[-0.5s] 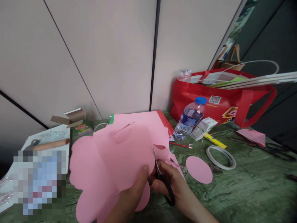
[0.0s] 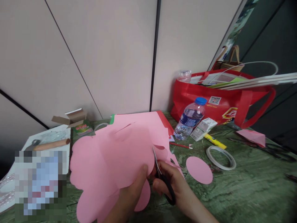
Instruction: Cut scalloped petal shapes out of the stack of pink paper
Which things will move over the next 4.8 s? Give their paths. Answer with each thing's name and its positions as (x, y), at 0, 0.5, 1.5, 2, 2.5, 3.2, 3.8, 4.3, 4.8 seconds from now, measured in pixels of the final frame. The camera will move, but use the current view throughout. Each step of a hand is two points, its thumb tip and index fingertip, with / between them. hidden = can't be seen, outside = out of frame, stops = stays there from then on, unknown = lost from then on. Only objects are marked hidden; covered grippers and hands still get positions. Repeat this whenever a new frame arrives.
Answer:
left hand: (143, 164)/(141, 172) (141, 163)/(141, 166) (141, 159)/(139, 163) (146, 162)/(143, 170) (146, 162)/(144, 175) unknown

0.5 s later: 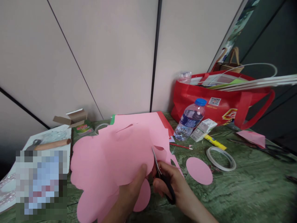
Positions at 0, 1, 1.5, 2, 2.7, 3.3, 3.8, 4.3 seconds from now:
left hand: (142, 163)/(141, 166) (141, 159)/(139, 163) (147, 163)/(144, 170) (147, 163)/(145, 175) unknown

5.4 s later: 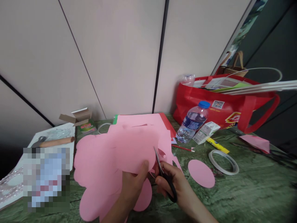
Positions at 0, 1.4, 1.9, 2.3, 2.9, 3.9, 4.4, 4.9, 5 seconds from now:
left hand: (149, 160)/(147, 161) (150, 160)/(148, 174) (153, 163)/(151, 163) (152, 163)/(150, 165) (152, 163)/(152, 164) (150, 160)/(147, 159) (146, 157)/(142, 175) (152, 163)/(151, 169) (153, 163)/(151, 171)
right hand: (152, 175)/(157, 181) (151, 178)/(157, 181) (153, 180)/(157, 178) (154, 179)/(157, 179) (153, 177)/(159, 181) (152, 179)/(159, 181) (154, 175)/(159, 182) (153, 181)/(159, 178) (153, 181)/(159, 179)

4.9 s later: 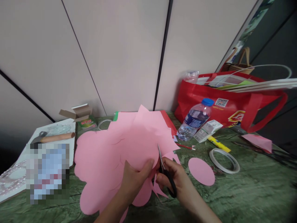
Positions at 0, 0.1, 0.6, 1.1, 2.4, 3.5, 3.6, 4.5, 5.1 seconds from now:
left hand: (153, 160)/(151, 166) (153, 160)/(151, 168) (151, 159)/(150, 169) (152, 159)/(150, 167) (148, 154)/(146, 171) (151, 160)/(146, 175) (151, 160)/(145, 175) (148, 154)/(147, 153) (149, 158)/(147, 159)

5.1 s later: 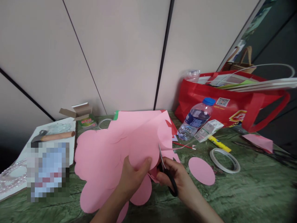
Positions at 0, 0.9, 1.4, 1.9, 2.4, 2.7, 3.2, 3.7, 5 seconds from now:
left hand: (149, 158)/(147, 159) (153, 159)/(150, 157) (151, 159)/(148, 158) (151, 160)/(148, 158) (150, 160)/(146, 160) (151, 158)/(150, 157) (149, 157)/(150, 157) (149, 157)/(149, 159) (151, 157)/(148, 170)

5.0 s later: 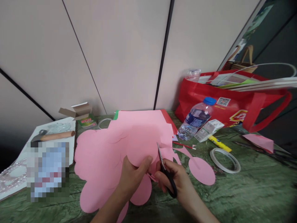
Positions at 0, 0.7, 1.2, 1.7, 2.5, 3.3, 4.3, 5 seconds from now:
left hand: (151, 157)/(148, 170) (154, 161)/(156, 164) (155, 162)/(156, 166) (154, 162)/(155, 158) (153, 161)/(148, 171) (149, 157)/(144, 172) (154, 161)/(153, 173) (153, 160)/(150, 173)

